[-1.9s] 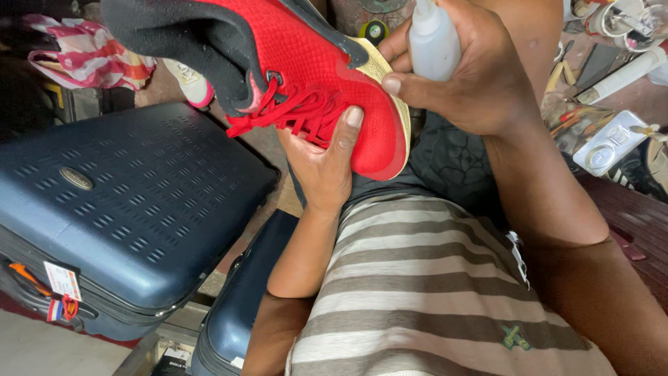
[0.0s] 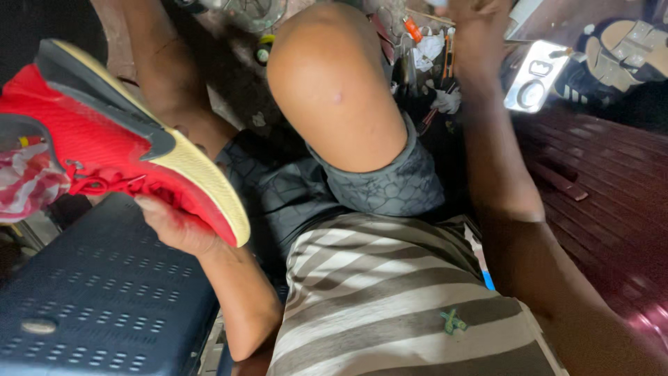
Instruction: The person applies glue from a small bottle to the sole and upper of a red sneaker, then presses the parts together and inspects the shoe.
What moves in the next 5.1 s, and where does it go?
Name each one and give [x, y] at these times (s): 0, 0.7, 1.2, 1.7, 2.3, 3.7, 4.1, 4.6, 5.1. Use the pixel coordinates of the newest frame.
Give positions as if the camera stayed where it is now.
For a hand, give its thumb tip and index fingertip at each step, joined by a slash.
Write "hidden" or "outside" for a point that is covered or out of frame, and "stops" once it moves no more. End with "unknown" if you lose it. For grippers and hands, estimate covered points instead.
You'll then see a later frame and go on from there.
red sneaker: [120, 151] [150, 113] [174, 77] [160, 126] [170, 228] [174, 264] [154, 262] [150, 240] [157, 190]
left hand: [136, 204]/[142, 154] [174, 164]/[174, 135] [198, 140]/[189, 107] [199, 200]/[185, 154] [166, 273]/[122, 264] [97, 341]/[175, 243] [73, 338]/[158, 228] [84, 323]/[151, 218] [104, 255]/[157, 196]

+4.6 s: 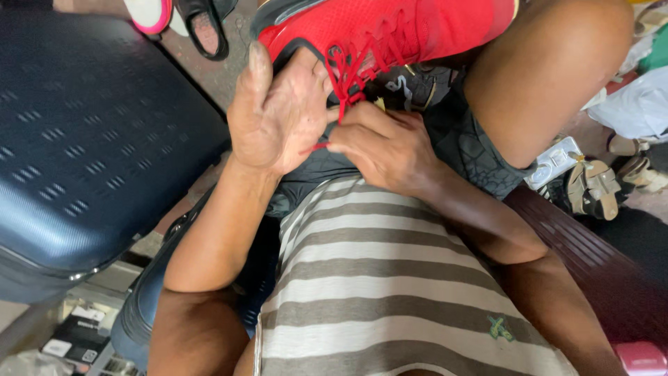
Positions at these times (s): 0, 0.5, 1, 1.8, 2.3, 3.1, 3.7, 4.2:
red sneaker: [381, 31] [335, 8] [342, 3] [366, 0] outside [364, 3] [360, 6] outside
left hand: [249, 50]/[351, 20] [220, 21]/[311, 17] [285, 68]/[346, 11] [247, 55]/outside [237, 44]/outside [325, 98]/[364, 9] [344, 111]/[363, 24] [341, 102]/[344, 11]
right hand: [333, 153]/[331, 145] [361, 226]/[348, 207] [350, 98]/[356, 99] [364, 67]/[375, 44] [376, 94]/[390, 90] [374, 64]/[381, 66] [361, 35]/[373, 36] [356, 39]/[359, 2]

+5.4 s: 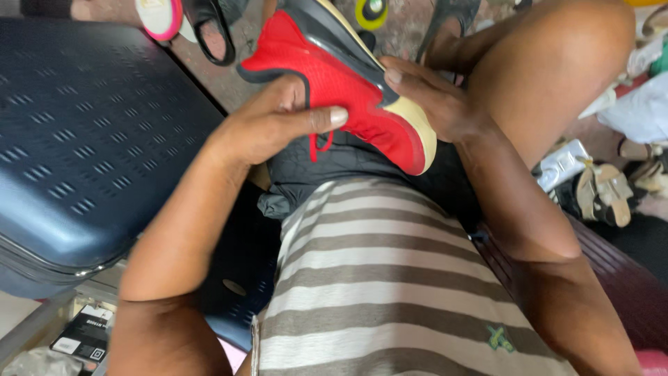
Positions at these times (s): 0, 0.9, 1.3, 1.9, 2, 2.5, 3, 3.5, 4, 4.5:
red sneaker: [339, 89] [332, 108] [332, 100] [346, 114] [340, 110] [339, 113] [339, 122] [334, 135] stops
left hand: [341, 118]/[347, 115] [336, 146]/[347, 134] [349, 136]/[357, 123] [336, 141]/[361, 128] [335, 133]/[349, 123] [326, 158]/[306, 143] [312, 168]/[327, 147] [327, 161]/[342, 150] [333, 178]/[349, 157] [335, 172]/[348, 156]
right hand: [386, 73]/[360, 63] [356, 114]/[348, 73] [378, 108]/[351, 78] [394, 88]/[362, 80] [396, 86]/[370, 79] [402, 89]/[370, 80] [384, 108]/[351, 97] [385, 144]/[361, 106] [378, 157]/[365, 104] [377, 151]/[364, 108]

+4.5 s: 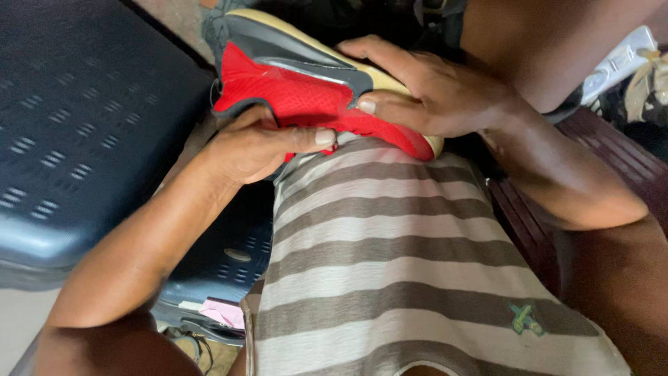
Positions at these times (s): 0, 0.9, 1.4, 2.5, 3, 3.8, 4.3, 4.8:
red sneaker: [313, 92] [314, 93] [321, 84] [349, 69] [357, 69] [366, 68] [353, 43] [355, 0]
left hand: [321, 136]/[335, 113] [313, 143]/[337, 104] [306, 105]/[318, 109] [308, 111]/[318, 124] [323, 108]/[349, 108] [327, 99]/[300, 118] [283, 77]/[328, 41] [234, 61]/[300, 2]
right hand: [366, 101]/[345, 47] [369, 107]/[341, 48] [394, 59]/[346, 36] [425, 60]/outside [434, 68]/[405, 9] [431, 64]/outside outside [539, 5]/outside

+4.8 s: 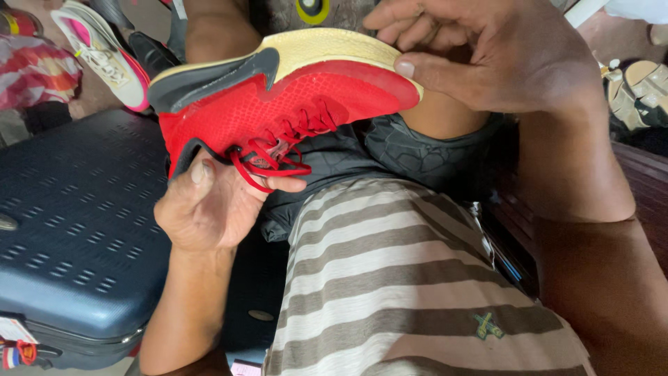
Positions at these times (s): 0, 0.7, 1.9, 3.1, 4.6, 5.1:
red sneaker: [271, 104] [281, 104] [338, 73] [322, 96] [280, 94] [171, 111]
left hand: [198, 166]/[242, 112] [218, 188]/[264, 108] [169, 169]/[271, 124] [256, 255]/[314, 141] [155, 238]/[257, 123] [24, 307]/[179, 152]
right hand: [405, 67]/[379, 27] [408, 61]/[384, 26] outside [469, 23]/outside [404, 44]/outside [332, 35]/outside

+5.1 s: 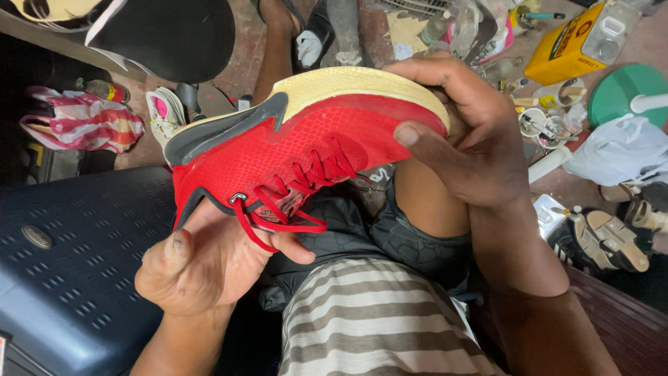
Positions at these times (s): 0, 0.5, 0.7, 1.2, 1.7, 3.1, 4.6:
red sneaker: [292, 151] [251, 160] [241, 163] [250, 158] [249, 163] [272, 146] [337, 93]
left hand: [171, 244]/[270, 179] [162, 299]/[253, 179] [163, 314]/[247, 179] [160, 280]/[256, 197] [201, 279]/[265, 171] [189, 239]/[267, 177] [263, 126]/[298, 101]
right hand: [395, 132]/[395, 82] [378, 127]/[367, 65] [365, 121]/[356, 62] [358, 105]/[356, 59] [353, 106]/[351, 60] [363, 101]/[360, 53] [509, 151]/[503, 141]

